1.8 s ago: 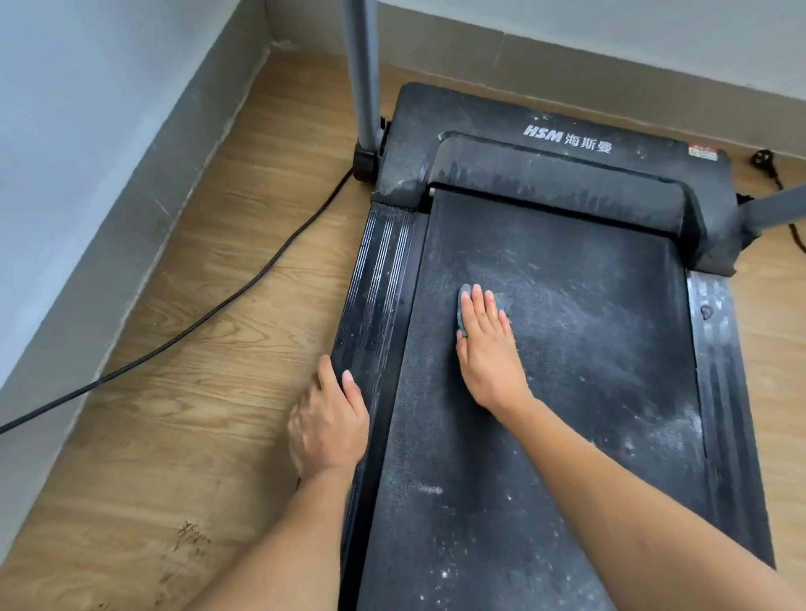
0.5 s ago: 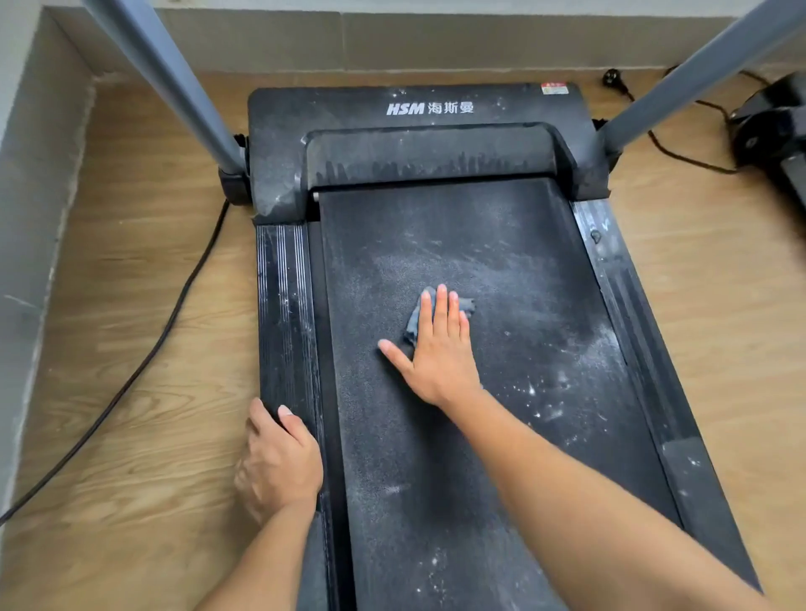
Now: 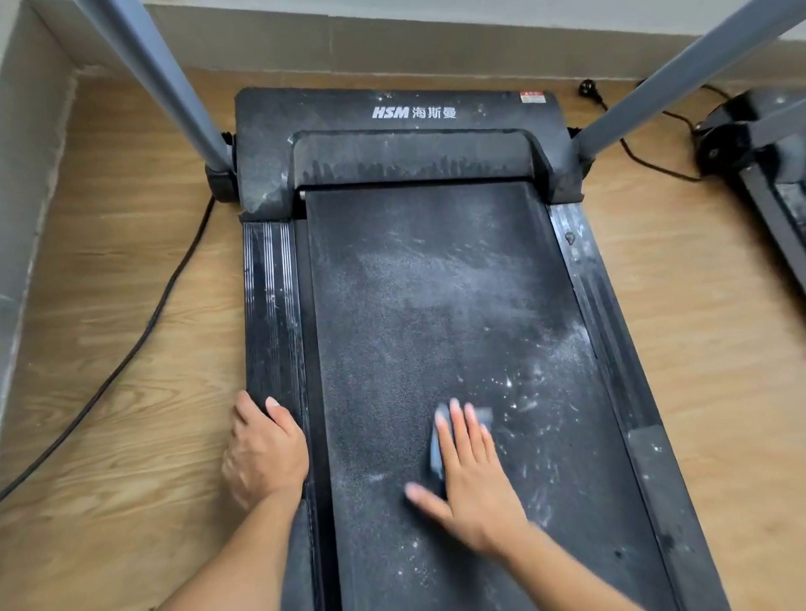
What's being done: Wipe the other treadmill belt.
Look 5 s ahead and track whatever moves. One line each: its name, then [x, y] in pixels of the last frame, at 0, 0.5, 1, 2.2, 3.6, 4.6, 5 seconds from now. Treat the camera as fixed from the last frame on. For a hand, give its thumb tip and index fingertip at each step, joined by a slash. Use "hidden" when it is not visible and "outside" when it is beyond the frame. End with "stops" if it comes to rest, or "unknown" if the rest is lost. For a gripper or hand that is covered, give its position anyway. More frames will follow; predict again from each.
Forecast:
blue-gray striped cloth: [457, 441] [483, 444] [470, 295] [524, 312] [544, 330] [545, 357] [571, 503]
left hand: [271, 403]/[249, 402] [272, 403]/[249, 399] [271, 403]/[249, 401] [313, 410]/[281, 375] [312, 407]/[281, 372] [314, 407]/[282, 375] [311, 413]/[283, 375]
right hand: [408, 491]/[441, 417] [445, 505]/[470, 426] [433, 322]/[467, 277] [480, 333]/[517, 289] [500, 361]/[533, 309] [509, 402]/[532, 341] [570, 517]/[561, 457]

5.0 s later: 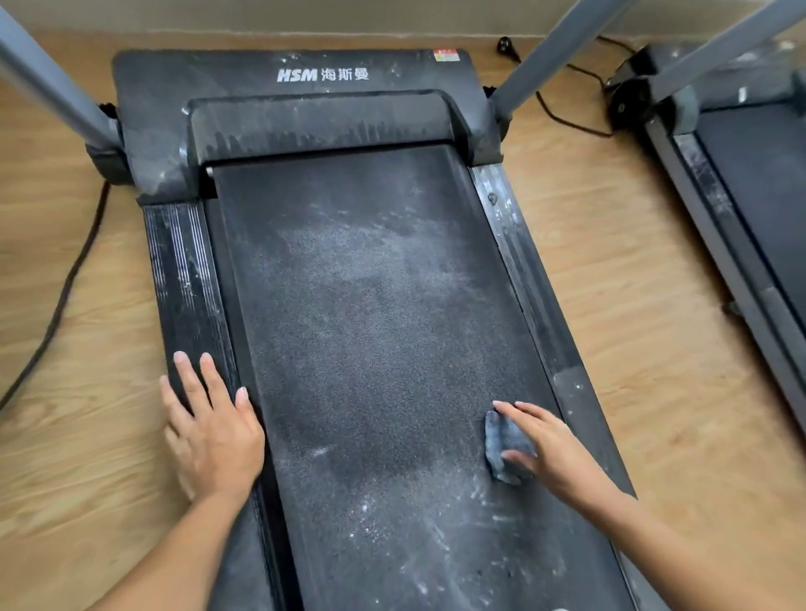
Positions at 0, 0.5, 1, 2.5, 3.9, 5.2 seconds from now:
blue-gray striped cloth: [506, 445] [490, 362] [487, 277] [325, 320] [509, 341] [324, 435]
left hand: [246, 399]/[211, 365] [246, 393]/[210, 363] [246, 393]/[210, 363] [235, 397]/[209, 365] [206, 386]/[165, 394] [205, 385]/[165, 384]
right hand: [506, 457]/[496, 405] [518, 356]/[511, 351] [481, 290]/[492, 264] [263, 357]/[295, 302] [459, 334]/[502, 310] [268, 500]/[275, 439]

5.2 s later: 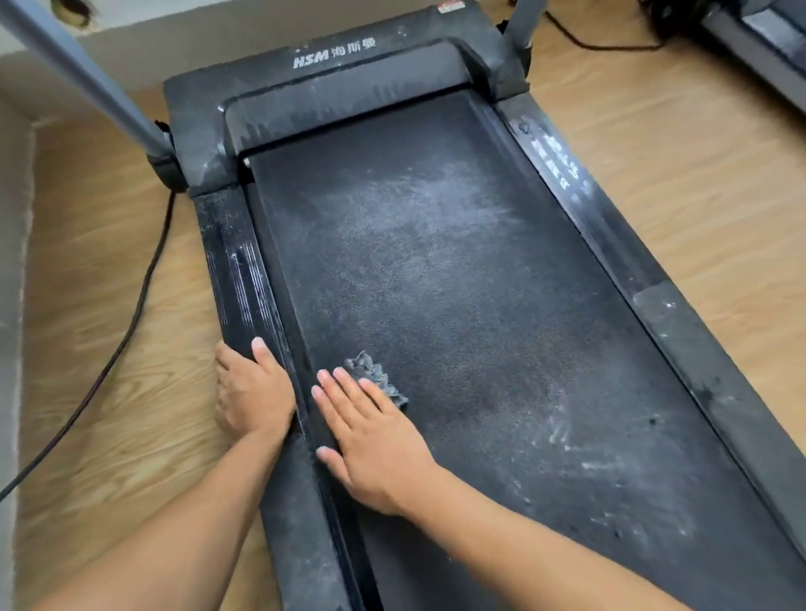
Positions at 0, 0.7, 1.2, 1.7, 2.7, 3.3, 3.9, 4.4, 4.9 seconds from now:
blue-gray striped cloth: [373, 383] [447, 342] [470, 349] [473, 363] [383, 481] [471, 403] [462, 397] [555, 417] [506, 416]
left hand: [254, 341]/[221, 348] [254, 343]/[221, 349] [256, 343]/[220, 349] [254, 348]/[218, 346] [454, 571]/[331, 434] [460, 407]/[472, 397] [392, 325]/[397, 336] [636, 525]/[507, 477] [448, 419]/[422, 415]
right hand: [321, 449]/[323, 389] [372, 365]/[409, 315] [424, 388]/[432, 337] [411, 386]/[441, 335] [385, 424]/[357, 380] [467, 455]/[479, 394] [537, 317]/[496, 342] [557, 336]/[486, 324] [546, 360]/[491, 328]

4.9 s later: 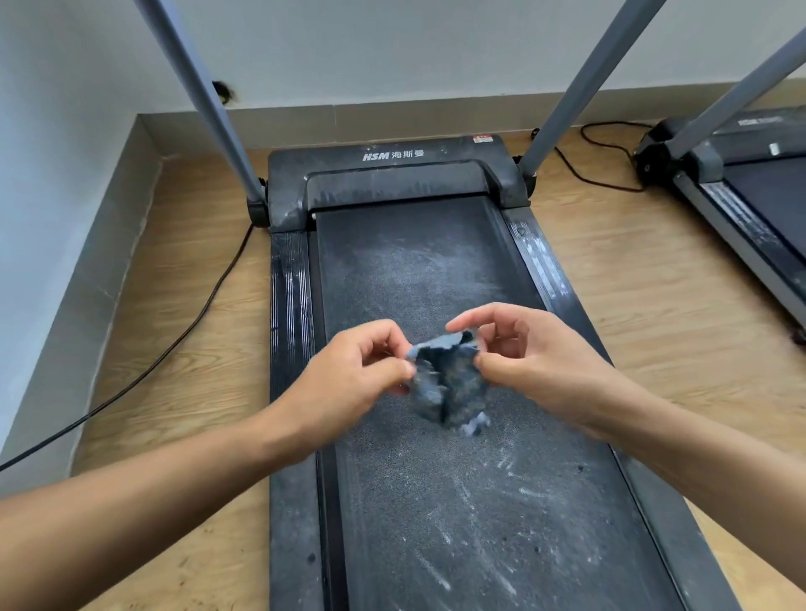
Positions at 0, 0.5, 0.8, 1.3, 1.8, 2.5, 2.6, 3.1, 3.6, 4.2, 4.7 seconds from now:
blue-gray striped cloth: [447, 380] [415, 409] [398, 401] [426, 388] [483, 372] [434, 346] [432, 340] [428, 320] [427, 364] [425, 352] [381, 389]
left hand: [418, 369]/[406, 371] [434, 332]/[429, 333] [442, 375]/[444, 335] [461, 290]/[469, 266] [421, 327]/[455, 370] [380, 339]/[374, 326] [386, 343]/[370, 329] [366, 270]/[356, 292] [382, 313]/[383, 335] [416, 325]/[393, 310] [312, 470]/[295, 440]
right hand: [475, 361]/[448, 337] [424, 375]/[415, 370] [420, 451]/[428, 376] [395, 411]/[399, 395] [484, 354]/[439, 347] [497, 325]/[480, 329] [502, 318]/[484, 322] [496, 315]/[491, 293] [449, 340]/[460, 288] [436, 370]/[430, 365] [388, 410]/[389, 396]

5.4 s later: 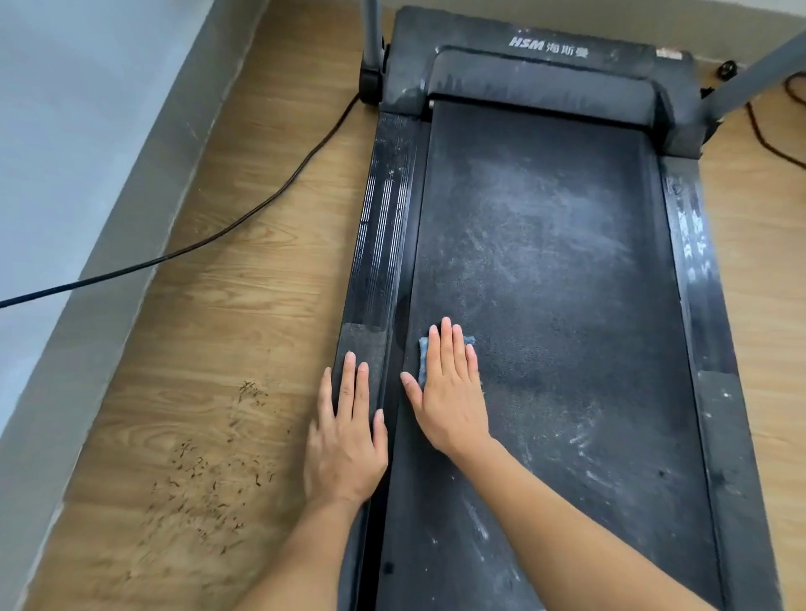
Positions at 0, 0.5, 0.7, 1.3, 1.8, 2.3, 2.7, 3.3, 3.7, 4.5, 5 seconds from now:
blue-gray striped cloth: [443, 358] [426, 374] [418, 454] [437, 444] [448, 329] [432, 444] [454, 437] [495, 402] [515, 360] [554, 339] [558, 433]
right hand: [409, 370]/[438, 329] [406, 396]/[421, 350] [396, 482]/[411, 431] [418, 474]/[438, 424] [424, 333]/[452, 305] [400, 456]/[432, 416] [425, 455]/[456, 412] [474, 418]/[497, 380] [477, 351]/[521, 330] [514, 336]/[561, 312] [511, 432]/[567, 396]

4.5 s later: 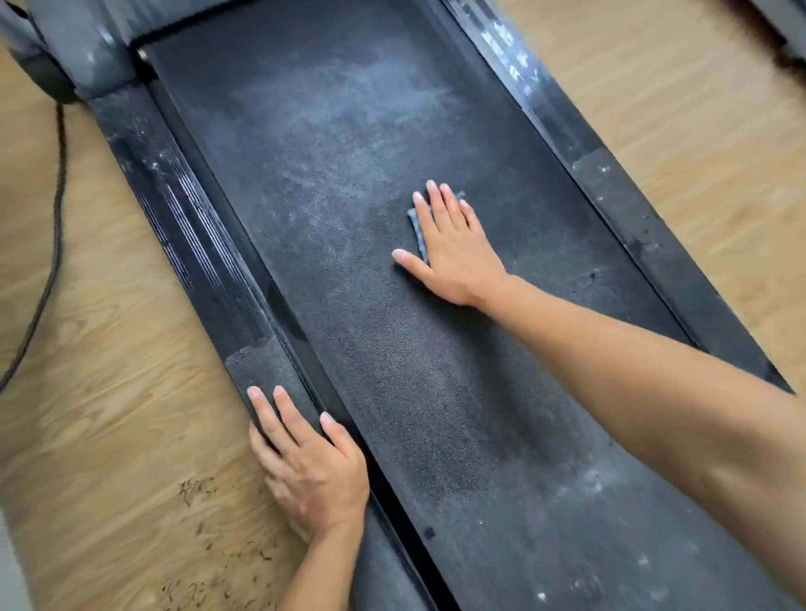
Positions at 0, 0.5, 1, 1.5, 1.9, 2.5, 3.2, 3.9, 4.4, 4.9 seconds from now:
blue-gray striped cloth: [435, 226] [492, 307] [601, 400] [588, 333] [552, 270] [648, 349] [659, 369] [657, 374] [608, 362] [405, 348]
left hand: [330, 421]/[283, 395] [327, 422]/[283, 395] [329, 421]/[282, 396] [329, 422]/[282, 394] [327, 421]/[282, 394] [325, 420]/[278, 395] [320, 421]/[275, 397] [350, 415]/[280, 396] [327, 421]/[279, 397] [323, 420]/[276, 395]
right hand: [397, 250]/[425, 195] [452, 338]/[480, 269] [565, 437]/[579, 366] [568, 359]/[569, 307] [514, 292]/[534, 235] [613, 381]/[622, 315] [635, 401]/[635, 338] [664, 384]/[655, 350] [600, 346]/[612, 342] [415, 375]/[419, 359]

